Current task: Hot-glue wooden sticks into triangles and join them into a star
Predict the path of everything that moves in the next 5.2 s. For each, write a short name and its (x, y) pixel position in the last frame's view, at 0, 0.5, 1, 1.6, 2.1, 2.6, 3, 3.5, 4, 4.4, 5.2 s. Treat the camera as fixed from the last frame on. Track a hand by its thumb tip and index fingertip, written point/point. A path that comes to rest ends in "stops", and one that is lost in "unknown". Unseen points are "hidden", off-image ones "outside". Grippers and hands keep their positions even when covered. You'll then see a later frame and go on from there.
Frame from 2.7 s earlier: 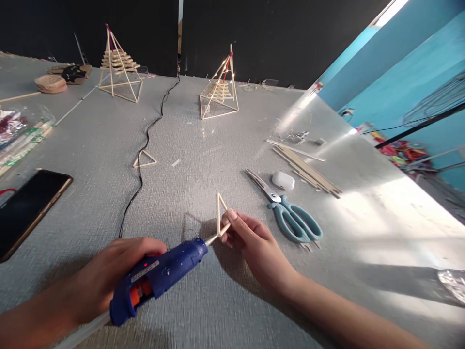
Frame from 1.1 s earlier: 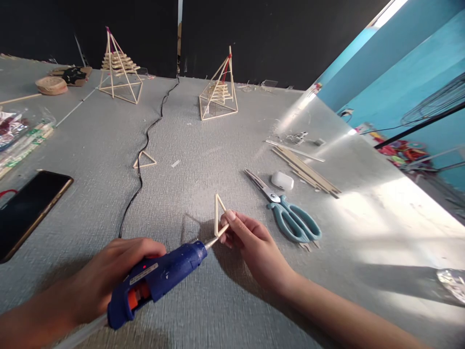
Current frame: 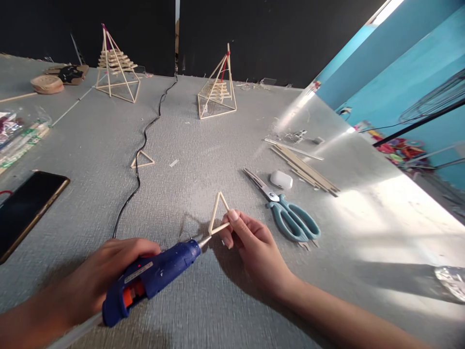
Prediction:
blue hot glue gun: (152, 275) (152, 274) (151, 274) (153, 272) (155, 274) (153, 271) (148, 233) (140, 227) stops
wooden stick triangle: (221, 216) (221, 216) (221, 217) (221, 217) (222, 216) (221, 215) (235, 202) (226, 222) (219, 236) (218, 237) (219, 243)
left hand: (138, 279)/(155, 255) (137, 277)/(153, 256) (138, 277)/(153, 256) (135, 276)/(155, 255) (139, 277)/(157, 259) (137, 273)/(156, 255) (127, 231)/(144, 216) (173, 256)/(190, 233) (191, 261)/(203, 251) (195, 261)/(206, 232) (199, 257)/(185, 203)
right hand: (228, 211)/(227, 239) (228, 211)/(225, 239) (228, 211)/(225, 239) (227, 211)/(225, 240) (228, 210)/(226, 240) (229, 209)/(226, 235) (248, 202)/(236, 218) (245, 221)/(226, 237) (240, 237)/(223, 255) (237, 238)/(221, 255) (223, 258)/(215, 285)

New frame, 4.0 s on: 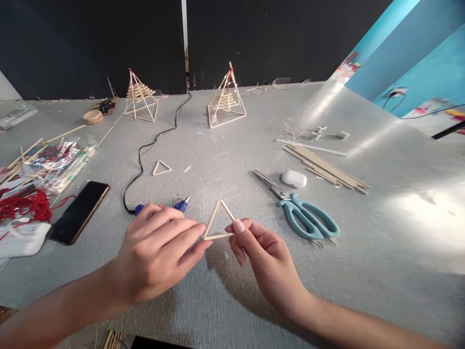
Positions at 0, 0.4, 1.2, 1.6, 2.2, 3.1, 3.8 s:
wooden stick triangle: (221, 224) (220, 224) (218, 226) (215, 232) (216, 246) stops
left hand: (198, 240)/(206, 231) (201, 240)/(206, 216) (202, 234)/(192, 197) (200, 228)/(193, 198) (203, 246)/(200, 199) (206, 249)/(203, 203) (202, 247)/(197, 198)
right hand: (235, 223)/(226, 240) (233, 223)/(224, 240) (221, 237)/(218, 260) (217, 247)/(211, 235) (217, 248)/(210, 243) (216, 247)/(210, 247) (218, 251)/(212, 248)

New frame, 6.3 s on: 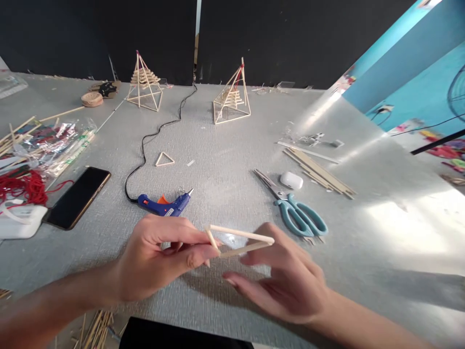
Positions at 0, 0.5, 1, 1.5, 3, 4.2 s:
wooden stick triangle: (234, 241) (240, 258) (242, 264) (243, 265) (226, 225) (221, 221)
left hand: (214, 252)/(221, 258) (217, 262)/(235, 259) (218, 266)/(240, 261) (217, 269)/(238, 264) (214, 237)/(210, 259) (212, 237)/(214, 246)
right hand: (229, 268)/(239, 265) (227, 260)/(222, 259) (232, 260)/(224, 257) (233, 261)/(224, 262) (223, 251)/(230, 247) (214, 258)/(209, 250)

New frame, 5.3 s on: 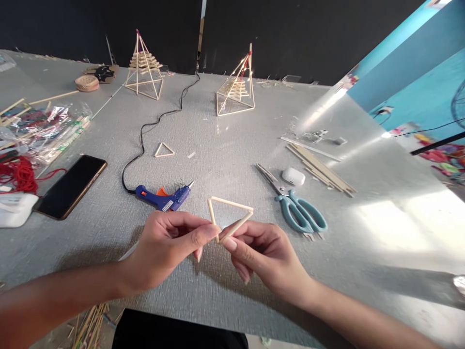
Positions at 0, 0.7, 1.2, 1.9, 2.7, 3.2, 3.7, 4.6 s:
left hand: (216, 230)/(220, 239) (218, 233)/(217, 247) (207, 220)/(212, 234) (213, 225)/(215, 239) (218, 230)/(219, 240) (218, 231)/(219, 242) stops
right hand: (222, 244)/(218, 251) (216, 247)/(214, 252) (213, 255)/(201, 244) (222, 242)/(235, 244) (225, 247)/(222, 237) (226, 248)/(222, 240) (226, 248)/(220, 239) (228, 246)/(231, 229)

